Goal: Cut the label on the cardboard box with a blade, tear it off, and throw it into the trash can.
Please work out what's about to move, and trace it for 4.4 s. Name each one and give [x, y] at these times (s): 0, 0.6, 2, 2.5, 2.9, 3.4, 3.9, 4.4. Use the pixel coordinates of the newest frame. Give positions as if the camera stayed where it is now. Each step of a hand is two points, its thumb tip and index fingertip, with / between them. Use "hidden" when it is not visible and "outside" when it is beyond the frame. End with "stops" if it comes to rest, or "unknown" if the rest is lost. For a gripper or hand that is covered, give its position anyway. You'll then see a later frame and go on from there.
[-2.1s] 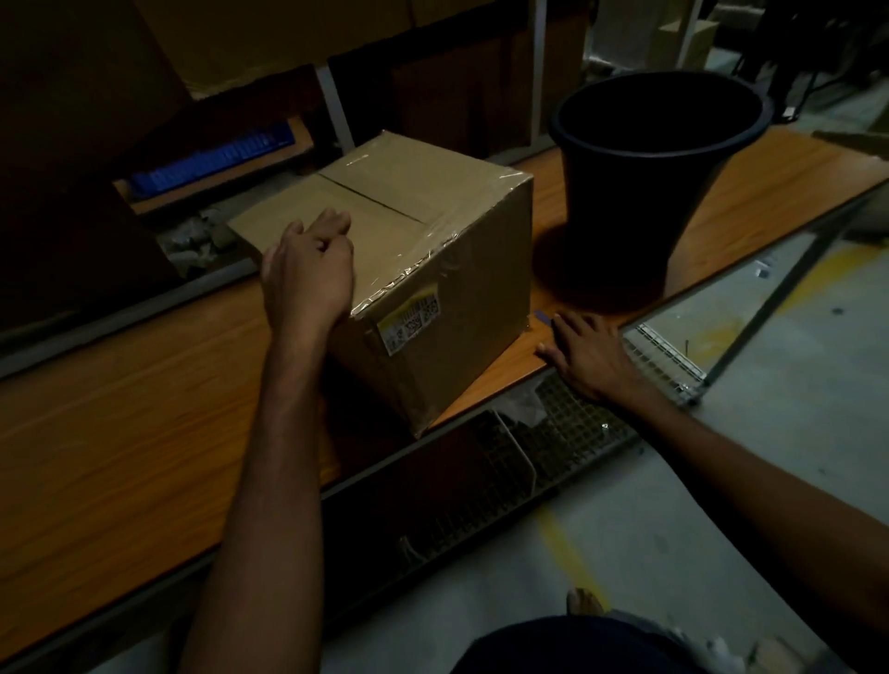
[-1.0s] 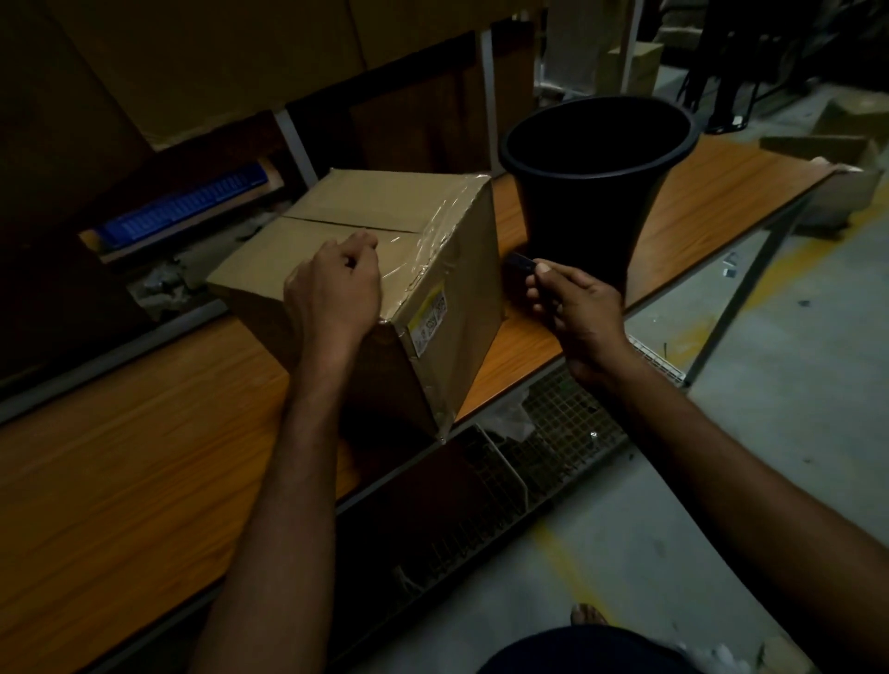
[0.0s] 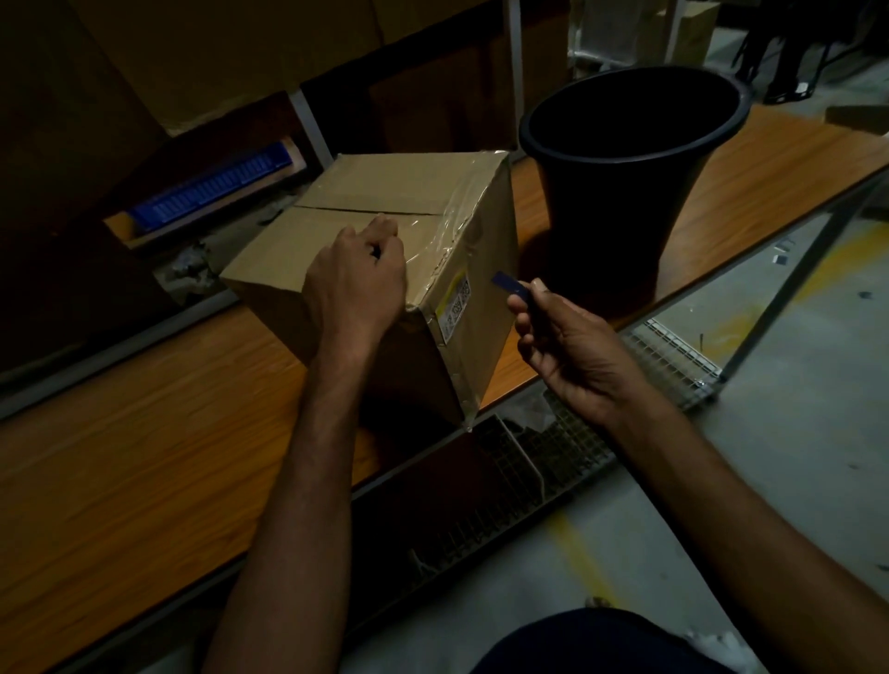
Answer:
small blue blade: [514, 288] [499, 324] [443, 355] [440, 355] [465, 348] [490, 369] [446, 354] [478, 321]
left hand: [380, 227]/[382, 215] [402, 251]/[414, 221] stops
right hand: [533, 290]/[516, 293] [517, 338]/[510, 326] [458, 379]/[462, 362] [456, 375]/[462, 358] [482, 366]/[488, 349] [514, 379]/[500, 376] [459, 368]/[472, 350] [500, 337]/[500, 330]

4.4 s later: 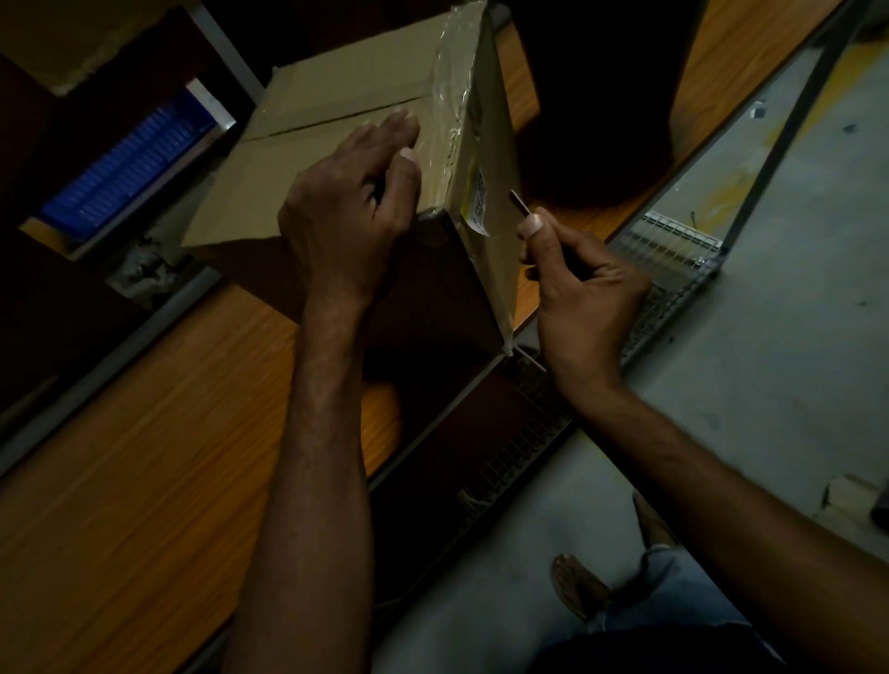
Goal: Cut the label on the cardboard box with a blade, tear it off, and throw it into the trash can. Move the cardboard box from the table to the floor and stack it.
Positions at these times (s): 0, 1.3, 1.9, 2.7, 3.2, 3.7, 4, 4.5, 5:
small blue blade: [522, 207] [567, 220] hidden hidden [568, 220] stops
yellow and white barcode label: [475, 199] [475, 199] [480, 201] [568, 192] outside outside hidden hidden hidden
left hand: [398, 142]/[399, 109] [399, 147]/[396, 114] [400, 146]/[398, 115] [400, 143]/[404, 110] [408, 129]/[408, 97] [417, 104]/[414, 76] [419, 103]/[413, 77] [419, 109]/[411, 82] [412, 119]/[407, 95]
right hand: [542, 228]/[537, 223] [583, 203]/[582, 195] [490, 242]/[493, 223] [584, 196]/[579, 201] outside outside outside outside [493, 200]/[484, 142]

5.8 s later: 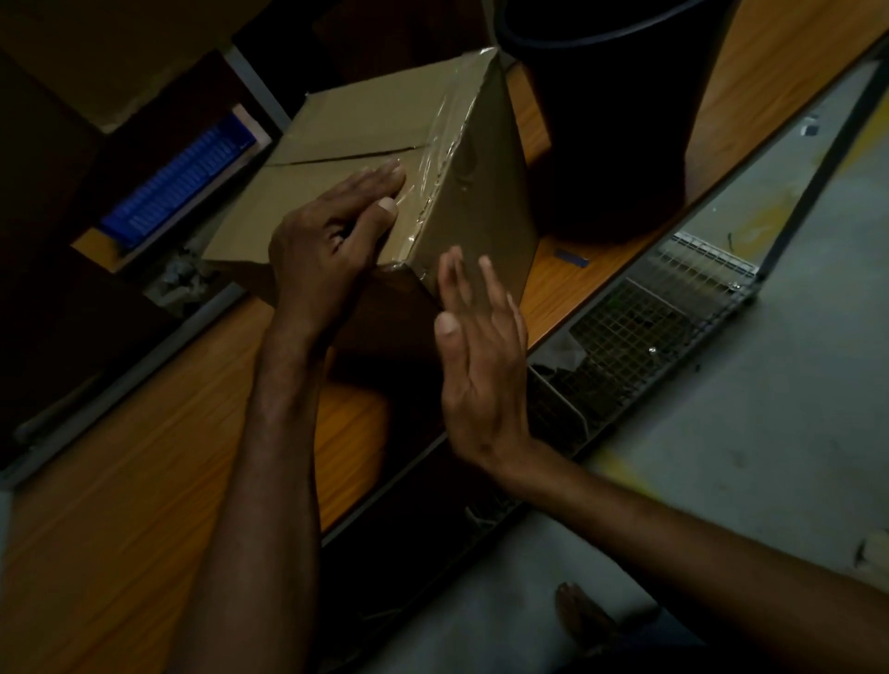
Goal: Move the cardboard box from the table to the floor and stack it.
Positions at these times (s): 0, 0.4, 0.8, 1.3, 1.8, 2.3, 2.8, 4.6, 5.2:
taped brown cardboard box: [400, 211] [400, 211] [400, 211] [400, 211] [400, 211] [400, 211] [400, 211] [368, 258] [359, 262]
left hand: [383, 194]/[389, 166] [384, 198]/[390, 169] [383, 198]/[393, 171] [383, 200]/[393, 174] [377, 210]/[385, 178] [378, 211]/[388, 182] [380, 207]/[387, 174] [288, 260]/[305, 236] [257, 265]/[233, 239]
right hand: [453, 307]/[453, 249] [464, 302]/[470, 253] [463, 273]/[476, 225] [452, 281]/[459, 221] [445, 318]/[456, 260] [449, 313]/[462, 263] [444, 295]/[458, 245] [393, 133]/[401, 117] [374, 161]/[352, 120]

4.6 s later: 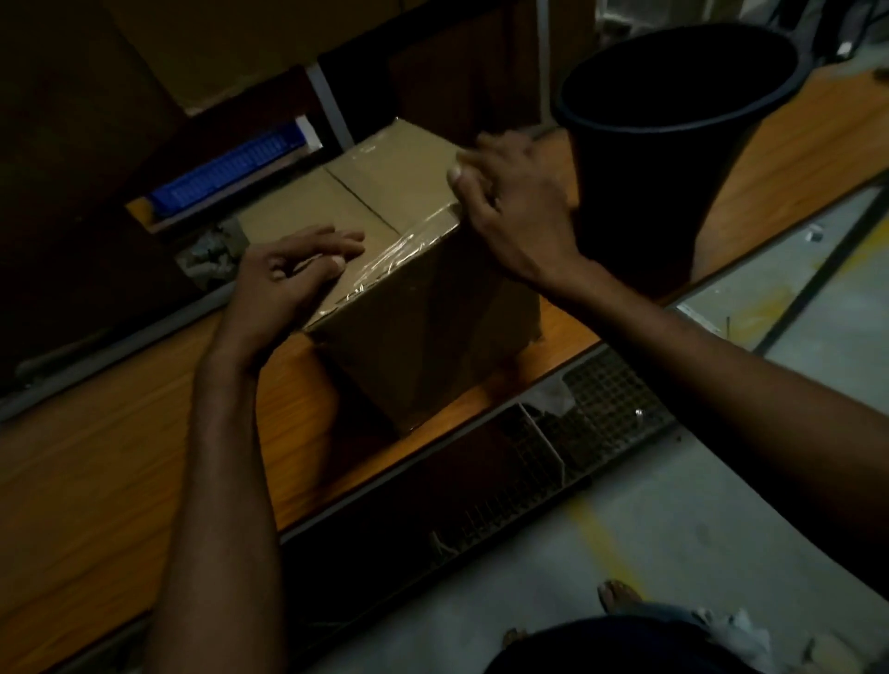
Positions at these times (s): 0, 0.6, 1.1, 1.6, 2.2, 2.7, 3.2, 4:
taped brown cardboard box: [403, 271] [392, 272] [349, 294] [284, 327] outside hidden outside outside
left hand: [339, 259]/[358, 242] [308, 258]/[290, 231] unknown
right hand: [453, 173]/[460, 160] [428, 190]/[415, 151] unknown

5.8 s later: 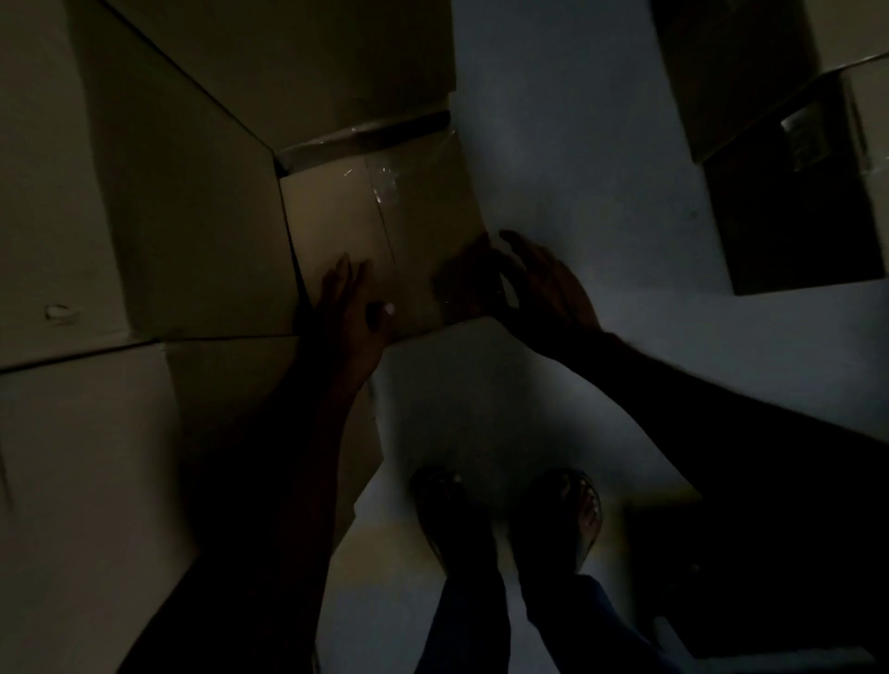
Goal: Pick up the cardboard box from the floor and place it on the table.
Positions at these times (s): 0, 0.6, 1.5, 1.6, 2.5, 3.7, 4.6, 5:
taped brown cardboard box: [386, 236] [473, 155] hidden hidden hidden hidden hidden hidden
left hand: [385, 303]/[360, 265] [760, 213]/[755, 116] outside outside outside unknown
right hand: [488, 294]/[494, 246] outside outside outside outside unknown

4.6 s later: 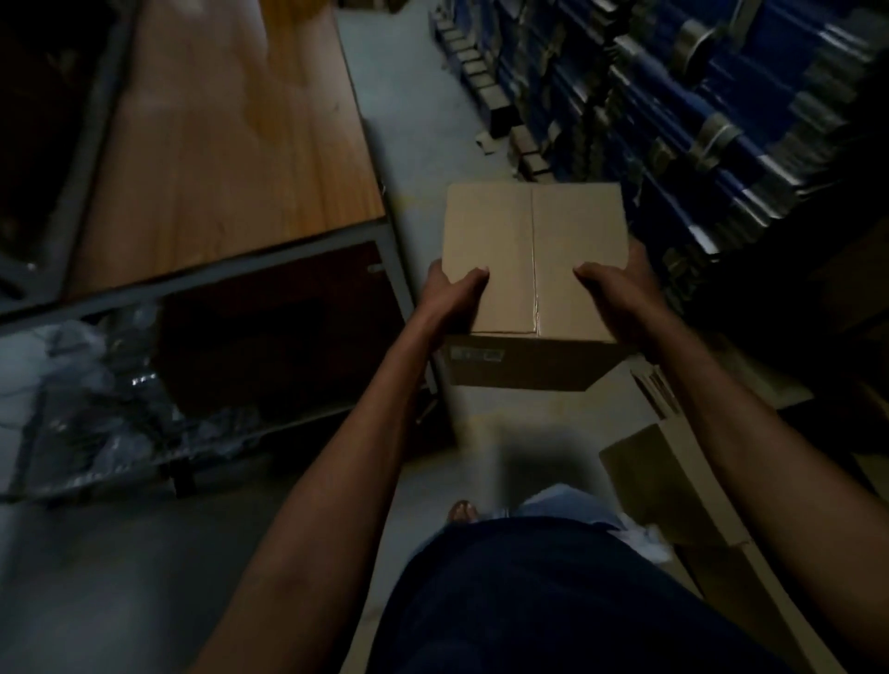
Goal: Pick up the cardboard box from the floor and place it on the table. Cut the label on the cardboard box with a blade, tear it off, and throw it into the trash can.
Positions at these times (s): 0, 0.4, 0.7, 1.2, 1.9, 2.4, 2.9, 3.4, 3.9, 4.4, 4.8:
brown cardboard box with barcode sticker: [536, 282] [516, 107] [465, 9] outside [195, 9] [193, 35] [197, 33] [192, 31] [192, 17] [195, 13] [198, 4]
left hand: [483, 272]/[456, 267] [466, 62]/[439, 68] outside outside outside outside outside outside outside outside outside
right hand: [575, 266]/[611, 241] [562, 51]/[602, 21] outside outside outside outside outside outside outside outside outside

